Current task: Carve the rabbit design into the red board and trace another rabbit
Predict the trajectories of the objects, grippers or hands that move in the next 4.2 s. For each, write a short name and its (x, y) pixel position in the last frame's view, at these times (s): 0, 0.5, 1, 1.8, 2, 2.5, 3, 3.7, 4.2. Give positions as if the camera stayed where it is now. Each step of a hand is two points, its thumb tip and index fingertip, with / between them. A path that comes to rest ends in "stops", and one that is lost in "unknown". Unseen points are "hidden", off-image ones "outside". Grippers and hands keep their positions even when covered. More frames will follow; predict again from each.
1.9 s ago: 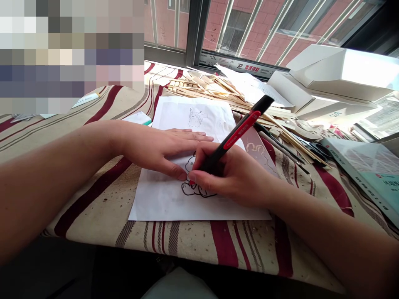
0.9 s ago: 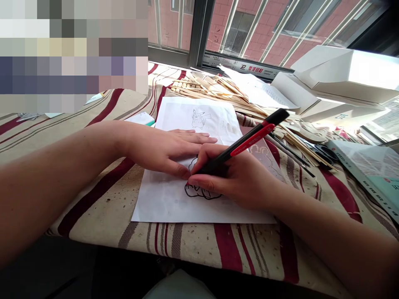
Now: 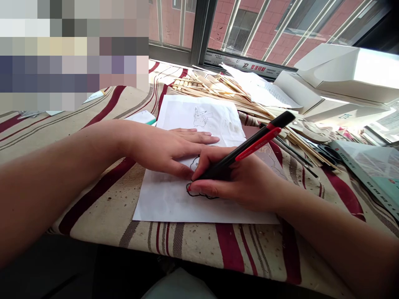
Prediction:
black and red pen: (243, 151) (246, 150) (247, 146) (250, 143) (248, 145) (244, 144) (247, 147) (244, 145) (245, 143)
left hand: (193, 177)/(215, 162) (194, 177)/(220, 156) (195, 178)/(215, 160) (196, 179)/(205, 169) (196, 177)/(207, 167) (200, 175)/(212, 165) (195, 176)/(215, 158) (197, 176)/(215, 160) (200, 176)/(214, 169)
right hand: (187, 189)/(199, 186) (192, 192)/(204, 190) (196, 189)/(213, 191) (198, 190)/(214, 188) (195, 191)/(210, 188) (189, 176)/(201, 178) (190, 183)/(202, 184) (189, 183)/(201, 183) (191, 176)/(202, 176)

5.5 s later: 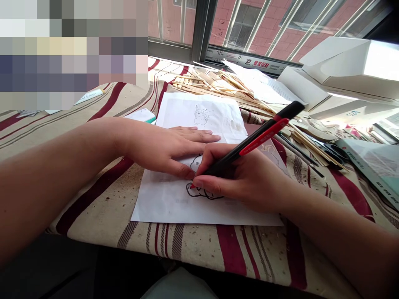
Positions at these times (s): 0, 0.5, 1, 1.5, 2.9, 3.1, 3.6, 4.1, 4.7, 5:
black and red pen: (248, 144) (253, 141) (247, 138) (249, 142) (248, 137) (267, 130) (286, 152) stops
left hand: (196, 176)/(217, 160) (198, 175)/(220, 155) (209, 165)/(210, 165) (215, 161)/(227, 155) (213, 165)/(226, 162) (213, 166)/(217, 170) (208, 165)/(229, 154) stops
right hand: (191, 184)/(201, 182) (200, 189)/(211, 185) (202, 188)/(217, 181) (199, 182)/(212, 184) (204, 187)/(221, 189) (206, 177)/(229, 172) (217, 181)/(233, 182) (217, 184)/(231, 185) (216, 182)/(229, 185) (217, 180)/(229, 185)

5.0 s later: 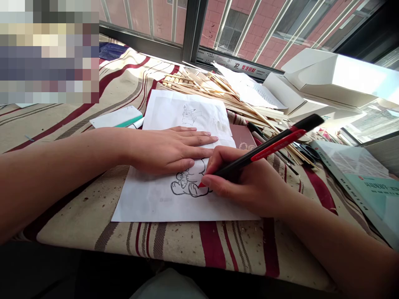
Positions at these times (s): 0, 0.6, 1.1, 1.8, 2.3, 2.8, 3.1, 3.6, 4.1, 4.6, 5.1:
black and red pen: (261, 150) (261, 157) (259, 161) (258, 162) (261, 162) (267, 153) (269, 147) (257, 152) (260, 153) (259, 153) (260, 149)
right hand: (200, 178)/(212, 183) (195, 180)/(205, 180) (193, 184)/(202, 184) (193, 191)/(205, 191) (196, 193)/(210, 194) (203, 188)/(214, 191) (204, 181)/(221, 181) (195, 176)/(211, 180) (193, 177)/(211, 182) (196, 180)/(206, 186) (197, 176)/(214, 181)

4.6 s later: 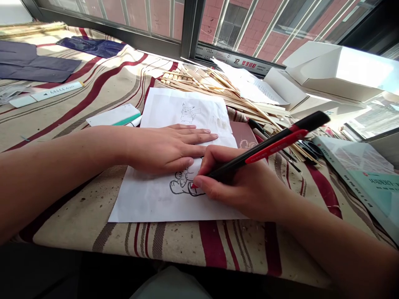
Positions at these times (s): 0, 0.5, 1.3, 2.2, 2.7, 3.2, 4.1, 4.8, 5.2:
black and red pen: (260, 149) (261, 146) (265, 145) (271, 157) (268, 153) (272, 153) (275, 140) (274, 135) (271, 135)
right hand: (195, 179)/(206, 185) (196, 175)/(213, 180) (198, 176)/(215, 181) (198, 187)/(210, 190) (201, 191)/(215, 190) (200, 190)/(213, 190) (211, 180)/(226, 183) (210, 174)/(225, 177) (211, 172)/(225, 173)

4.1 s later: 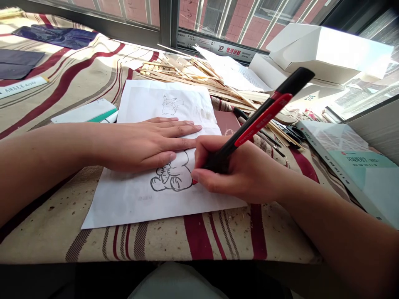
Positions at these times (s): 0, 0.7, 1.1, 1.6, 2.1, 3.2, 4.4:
right hand: (192, 173)/(207, 175) (192, 168)/(206, 169) (193, 165)/(206, 165) (193, 169)/(205, 170) (193, 165)/(206, 166) (198, 171)/(213, 171) (186, 160)/(202, 157)

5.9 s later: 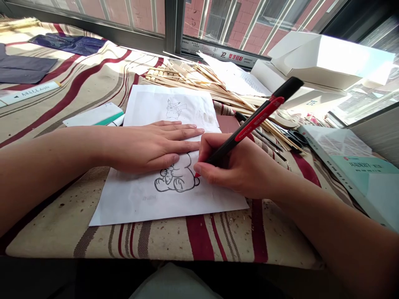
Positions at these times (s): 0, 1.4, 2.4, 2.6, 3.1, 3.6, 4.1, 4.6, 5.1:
black and red pen: (248, 126) (247, 124) (249, 123) (249, 123) (248, 123) (231, 149) (229, 150) stops
left hand: (178, 160)/(205, 148) (177, 160)/(200, 150) (179, 159)/(200, 145) (180, 158)/(198, 138) (171, 161)/(189, 130) stops
right hand: (196, 168)/(208, 169) (192, 155)/(206, 159) (192, 152)/(205, 156) (190, 153)/(203, 157) (183, 157)/(203, 158) (163, 174)/(179, 176) (162, 176)/(177, 179) stops

